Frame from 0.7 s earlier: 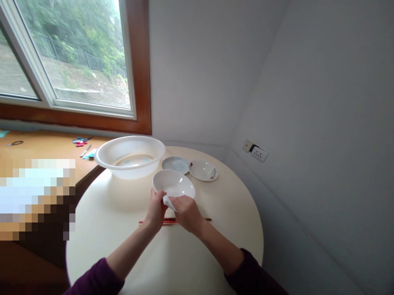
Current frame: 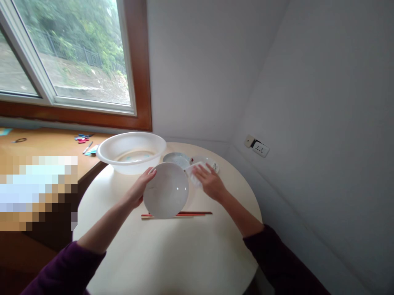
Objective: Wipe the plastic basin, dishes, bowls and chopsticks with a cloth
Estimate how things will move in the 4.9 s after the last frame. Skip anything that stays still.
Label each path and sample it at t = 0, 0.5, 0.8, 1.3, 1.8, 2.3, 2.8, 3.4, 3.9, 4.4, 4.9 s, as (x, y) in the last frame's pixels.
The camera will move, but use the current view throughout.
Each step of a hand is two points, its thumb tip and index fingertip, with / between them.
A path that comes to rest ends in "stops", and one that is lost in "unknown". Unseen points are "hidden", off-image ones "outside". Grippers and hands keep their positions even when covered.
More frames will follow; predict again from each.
plain white bowl: (166, 190) (171, 182) (170, 196) (177, 194) (171, 191) (165, 187) (170, 185) (179, 157) stops
white cloth: (195, 173) (195, 177) (180, 161) (181, 171) (183, 181) (184, 190) (189, 197) (212, 181) (215, 176) stops
left hand: (159, 170)/(162, 169) (160, 180)/(162, 175) (174, 185)/(173, 181) (172, 174)/(167, 170) unknown
right hand: (203, 180)/(191, 174) (193, 184)/(185, 178) (185, 163)/(175, 169) (179, 181)/(168, 181) (179, 192)/(173, 190) (186, 190)/(181, 190) (193, 185)/(190, 189) (214, 176)/(211, 183) (216, 175)/(210, 179) (218, 176)/(212, 180) (217, 177)/(213, 182)

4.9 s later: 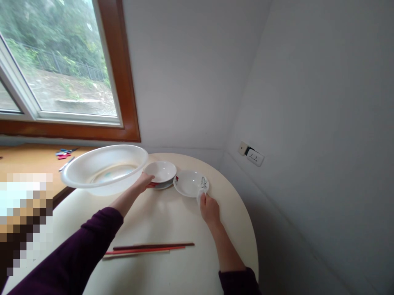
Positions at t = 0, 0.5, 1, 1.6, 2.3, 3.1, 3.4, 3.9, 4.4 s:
white bowl with red and black pattern: (191, 184) (191, 184) (193, 182) (197, 197) (145, 225) (142, 223) (141, 222) (151, 232) (147, 229)
white cloth: (201, 195) (206, 189) (186, 192) (188, 206) (125, 252) (132, 264) (135, 265) (158, 261) (155, 259)
left hand: (157, 177)/(152, 172) (145, 200)/(146, 200) (137, 214)/(139, 215) (140, 216)/(145, 215) (118, 223)/(138, 214) (106, 224)/(130, 210) (107, 223)/(130, 212) (122, 232)/(137, 223) (121, 231)/(130, 225)
right hand: (203, 194)/(201, 199) (212, 189)/(208, 185) (184, 196)/(184, 194) (189, 211)/(190, 212) (120, 269)/(129, 265) (131, 282)/(132, 263) (111, 293)/(125, 258) (158, 262)/(152, 257) (152, 264)/(146, 258)

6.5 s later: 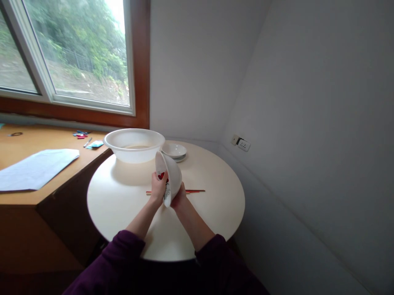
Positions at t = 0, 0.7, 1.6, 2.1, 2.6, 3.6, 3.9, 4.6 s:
plain white bowl: (175, 151) (175, 151) (175, 151) (175, 151) (175, 151) (175, 151) (183, 149) (186, 152)
white bowl with red and black pattern: hidden (171, 177) (170, 166) (179, 161) (182, 144) (178, 149) (184, 148) (187, 148)
white cloth: (180, 163) (186, 164) (191, 180) (190, 172) (187, 147) (182, 157) (187, 157) (196, 184)
dark brown chopstick: (192, 190) (192, 190) (192, 190) (192, 190) (192, 190) (192, 190) (192, 190) (182, 180)
right hand: (173, 173)/(162, 175) (185, 165)/(180, 169) (186, 180)/(189, 170) (184, 172)/(187, 171) (184, 149)/(185, 149) (180, 156)/(180, 157) (184, 156)/(184, 155) (194, 186)/(193, 187)

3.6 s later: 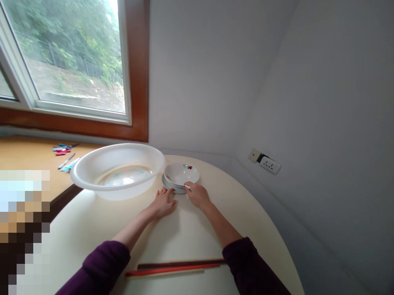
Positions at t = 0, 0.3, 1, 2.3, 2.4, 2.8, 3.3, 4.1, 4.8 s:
plain white bowl: (179, 183) (189, 181) (194, 182) stops
white bowl with red and black pattern: (182, 175) (191, 173) (195, 174) stops
white cloth: (187, 187) (194, 186) (212, 250) (222, 264) (223, 264) (230, 254) (211, 208) (185, 220) (224, 199)
pale blue dish: (179, 188) (187, 186) (191, 187) stops
dark brown chopstick: (182, 264) (182, 264) (185, 263) (186, 264) (187, 263) (190, 252) (200, 191) (192, 197) (195, 212)
left hand: (175, 201)/(175, 191) (183, 199)/(184, 190) (158, 269)/(163, 266) (154, 267)/(153, 270) (154, 267)/(154, 270) (151, 254)/(155, 258) (170, 219)/(173, 224) (172, 224)/(175, 230) (169, 225)/(169, 234)
right hand: (185, 186)/(184, 185) (191, 185)/(191, 183) (210, 256)/(208, 255) (222, 262)/(218, 267) (222, 261)/(219, 267) (229, 249)/(222, 250) (206, 195)/(203, 192) (189, 222)/(187, 220) (219, 199)/(219, 198)

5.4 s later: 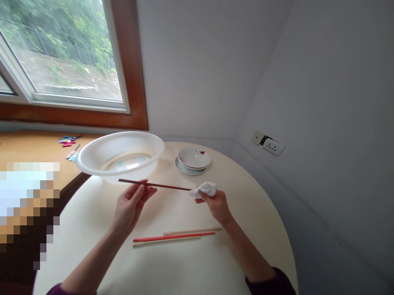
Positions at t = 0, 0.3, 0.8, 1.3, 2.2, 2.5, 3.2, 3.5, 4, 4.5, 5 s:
white cloth: (204, 190) (186, 203) (186, 201) (215, 186) (222, 183) (220, 184) (228, 181) (229, 182) (228, 180) (193, 200) (198, 196)
dark brown chopstick: (159, 185) (127, 180) (190, 191) (192, 198) (195, 193) (198, 188) (194, 190) stops
light wooden chopstick: (192, 231) (192, 231) (192, 231) (192, 231) (192, 231) (192, 231) (197, 230) (195, 229) (192, 204) (195, 196) (196, 198)
left hand: (146, 186)/(149, 183) (149, 189)/(152, 192) (170, 209)/(174, 203) (167, 208)/(171, 211) (163, 202)/(166, 205) (160, 202)/(162, 206) (173, 227)/(172, 235) (172, 224)/(170, 232) (167, 208)/(167, 213) (170, 207)/(173, 205) (173, 211)/(173, 217)
right hand: (198, 191)/(196, 190) (181, 203)/(179, 203) (180, 207)/(177, 201) (207, 187)/(206, 187) (218, 181)/(220, 191) (218, 184)/(218, 188) (224, 180)/(225, 182) (225, 180)/(227, 184) (225, 182)/(225, 175) (198, 207)/(191, 195) (197, 196)/(196, 193)

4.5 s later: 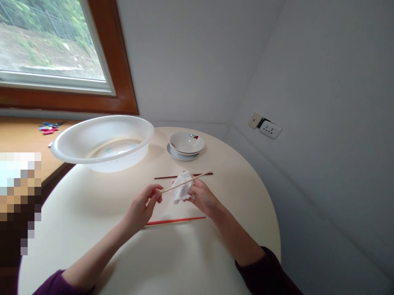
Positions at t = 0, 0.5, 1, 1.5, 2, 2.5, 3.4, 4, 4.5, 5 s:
white cloth: (182, 186) (187, 181) (194, 179) (172, 193) (178, 195) (173, 198) (194, 179) (210, 173) (203, 183) (214, 178)
light wooden chopstick: (185, 182) (185, 184) (164, 181) (134, 171) (158, 170) (185, 189) (177, 187) (170, 178) (176, 189) (183, 180)
left hand: (158, 193)/(162, 192) (162, 197)/(162, 203) (147, 181)/(148, 183) (141, 179)/(144, 186) (150, 186)/(157, 186) (166, 202)/(163, 213) (160, 195)/(159, 205) (156, 190)/(160, 195) (158, 194)/(161, 196) (151, 187)/(154, 189)
right hand: (188, 192)/(180, 180) (186, 181)/(185, 178) (190, 178)/(190, 184) (175, 195)/(169, 186) (188, 186)/(177, 181) (179, 200)/(178, 199) (195, 180)/(196, 177) (214, 170)/(213, 172) (194, 182)/(194, 182) (205, 178)/(206, 179)

